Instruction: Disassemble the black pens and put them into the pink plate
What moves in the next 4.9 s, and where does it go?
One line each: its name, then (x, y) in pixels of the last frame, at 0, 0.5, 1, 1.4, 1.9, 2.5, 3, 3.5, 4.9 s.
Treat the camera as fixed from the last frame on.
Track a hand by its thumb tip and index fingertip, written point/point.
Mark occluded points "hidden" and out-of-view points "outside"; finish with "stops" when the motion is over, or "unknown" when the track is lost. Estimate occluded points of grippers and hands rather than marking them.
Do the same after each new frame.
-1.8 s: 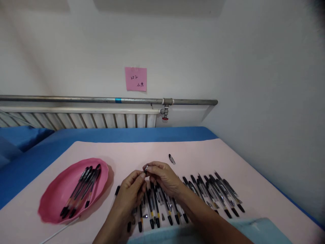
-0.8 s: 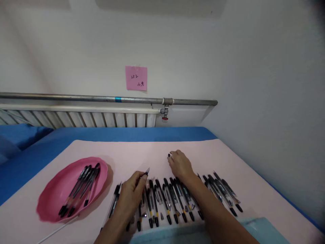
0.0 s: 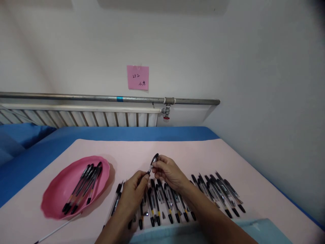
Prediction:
black gel pen: (148, 174) (140, 172) (89, 170) (89, 169) (77, 187) stops
clear and black pen cap: (154, 160) (146, 166) hidden hidden hidden hidden hidden hidden hidden
clear pen barrel with black grip: (114, 203) (114, 203) (114, 203) (114, 203) (114, 203) (100, 231) (121, 194) (139, 186) (122, 210)
thin black ink refill: (120, 192) (120, 192) (120, 192) (120, 192) (120, 192) (120, 192) (119, 193) (118, 195) (107, 170)
left hand: (149, 175)/(151, 180) (142, 171)/(145, 165) (89, 170)/(92, 171) (95, 173)/(94, 172) (118, 177)/(119, 178) (112, 199)/(111, 206) (127, 188)/(124, 194) (110, 201)/(112, 203) (109, 173)/(109, 175)
right hand: (153, 164)/(154, 163) (149, 169)/(147, 171) (147, 173)/(146, 173) (147, 175)/(145, 176) (147, 175)/(145, 176) (136, 195)/(132, 197) (126, 200)/(123, 188) (139, 188)/(138, 180) (127, 212)/(123, 210)

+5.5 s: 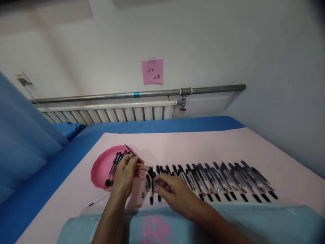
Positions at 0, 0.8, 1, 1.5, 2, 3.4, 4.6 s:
clear pen barrel with black grip: (156, 182) (162, 173) (163, 174) (158, 179) (158, 180) (160, 170) (161, 170)
thin black ink refill: (135, 155) (155, 158) (155, 161) (150, 165) hidden hidden hidden
small silver pen tip: (143, 195) (143, 195) (142, 193) (144, 164) (150, 162) (148, 158) (149, 160)
left hand: (140, 156)/(138, 159) (149, 174)/(146, 178) (145, 190)/(141, 190) (145, 166)/(143, 168) (148, 160)/(149, 160) (149, 158)/(147, 158) (150, 159)/(147, 160)
right hand: (157, 188)/(153, 187) (161, 178)/(158, 176) (161, 178)/(159, 176) (159, 184)/(156, 185) (158, 186)/(155, 186) (162, 176)/(160, 176) (164, 174)/(164, 177)

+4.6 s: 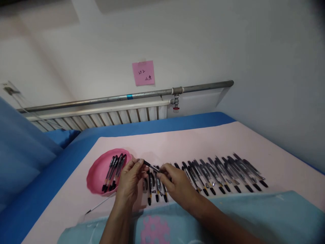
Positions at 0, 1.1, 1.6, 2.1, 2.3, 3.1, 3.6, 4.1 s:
clear pen barrel with black grip: (156, 169) (160, 169) (155, 172) (154, 174) (155, 174) (105, 165) (116, 161) hidden
clear and black pen cap: (145, 184) (145, 180) (133, 161) (137, 161) (142, 162) (107, 158) hidden hidden
left hand: (144, 160)/(142, 161) (144, 180)/(144, 184) (136, 161)/(134, 163) (139, 160)/(137, 161) (145, 162)/(143, 163) (109, 160)/(109, 161) (122, 159)/(123, 159) (147, 176)/(146, 181)

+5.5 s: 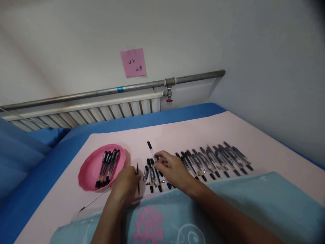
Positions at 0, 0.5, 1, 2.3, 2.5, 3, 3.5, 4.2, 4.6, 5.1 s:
clear pen barrel with black grip: (154, 157) (148, 165) (146, 171) (152, 160) (152, 161) (151, 161) (148, 166) stops
thin black ink refill: (138, 178) (124, 156) (123, 156) (142, 148) (142, 148) (142, 148) (134, 157) (134, 163) hidden hidden
small silver pen tip: (148, 184) (148, 184) (148, 184) (148, 184) (148, 184) (149, 183) (131, 156) (133, 162) (135, 157) (137, 157)
left hand: (138, 175)/(138, 179) (121, 151)/(120, 153) (119, 151)/(118, 153) (145, 172)/(144, 172) (145, 174)/(146, 174) (146, 182)/(149, 184) (132, 159)/(132, 156) (133, 161)/(133, 158) (135, 156)/(133, 155) (136, 155)/(135, 156)
right hand: (156, 163)/(153, 159) (154, 172)/(147, 168) (154, 176)/(147, 176) (156, 167)/(150, 162) (156, 166)/(150, 162) (156, 167)/(150, 162) (156, 170)/(149, 172) (155, 171)/(151, 171) (154, 172)/(150, 174) (153, 172)/(149, 173)

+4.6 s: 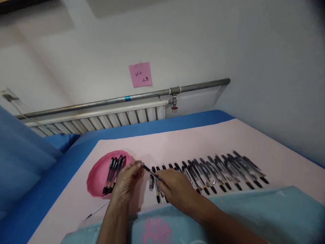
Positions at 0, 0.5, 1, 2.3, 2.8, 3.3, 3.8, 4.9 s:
clear pen barrel with black grip: (154, 175) (154, 176) (154, 176) (151, 172) (151, 172) (150, 172) (111, 167) (151, 176)
small silver pen tip: (142, 164) (143, 164) (144, 165) (133, 162) (134, 162) (134, 162) (102, 150) (157, 163)
clear and black pen cap: (151, 183) (151, 183) (151, 183) (151, 183) (151, 183) (151, 183) (151, 183) (160, 171)
left hand: (141, 164)/(139, 162) (143, 162)/(142, 163) (145, 162)/(144, 164) (134, 160)/(134, 160) (134, 160)/(135, 160) (136, 158)/(136, 159) (112, 158)/(112, 159) (161, 177)/(159, 177)
right hand: (161, 181)/(157, 183) (160, 181)/(155, 182) (159, 181)/(156, 183) (158, 179)/(159, 180) (159, 177)/(160, 180) (158, 177)/(159, 182) (158, 176)/(156, 176) (160, 172)/(157, 172)

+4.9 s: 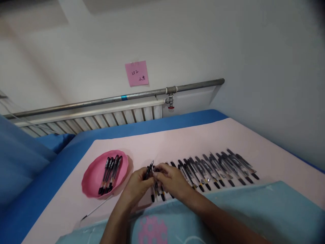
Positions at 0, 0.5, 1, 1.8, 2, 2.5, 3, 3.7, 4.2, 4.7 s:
clear pen barrel with black grip: (147, 175) (156, 175) hidden hidden hidden hidden hidden hidden hidden hidden
clear and black pen cap: (155, 170) (163, 164) hidden hidden hidden hidden hidden hidden hidden hidden
clear pen barrel with black grip: (152, 188) (152, 188) (152, 188) (152, 188) (152, 184) (153, 172) (160, 163) (149, 175) (148, 180) (148, 180)
thin black ink refill: (154, 181) (154, 181) (154, 181) (154, 181) (154, 181) (153, 181) (151, 181) (124, 161) stops
left hand: (157, 176)/(155, 176) (159, 174)/(157, 185) unknown
right hand: (156, 171)/(153, 171) (164, 158)/(161, 157) (158, 164)/(155, 160) (161, 165)/(157, 165) (162, 165)/(157, 165) (157, 176)/(152, 172) (162, 168)/(157, 162) (159, 182)/(150, 176) (159, 184)/(150, 183) (159, 184)/(151, 184)

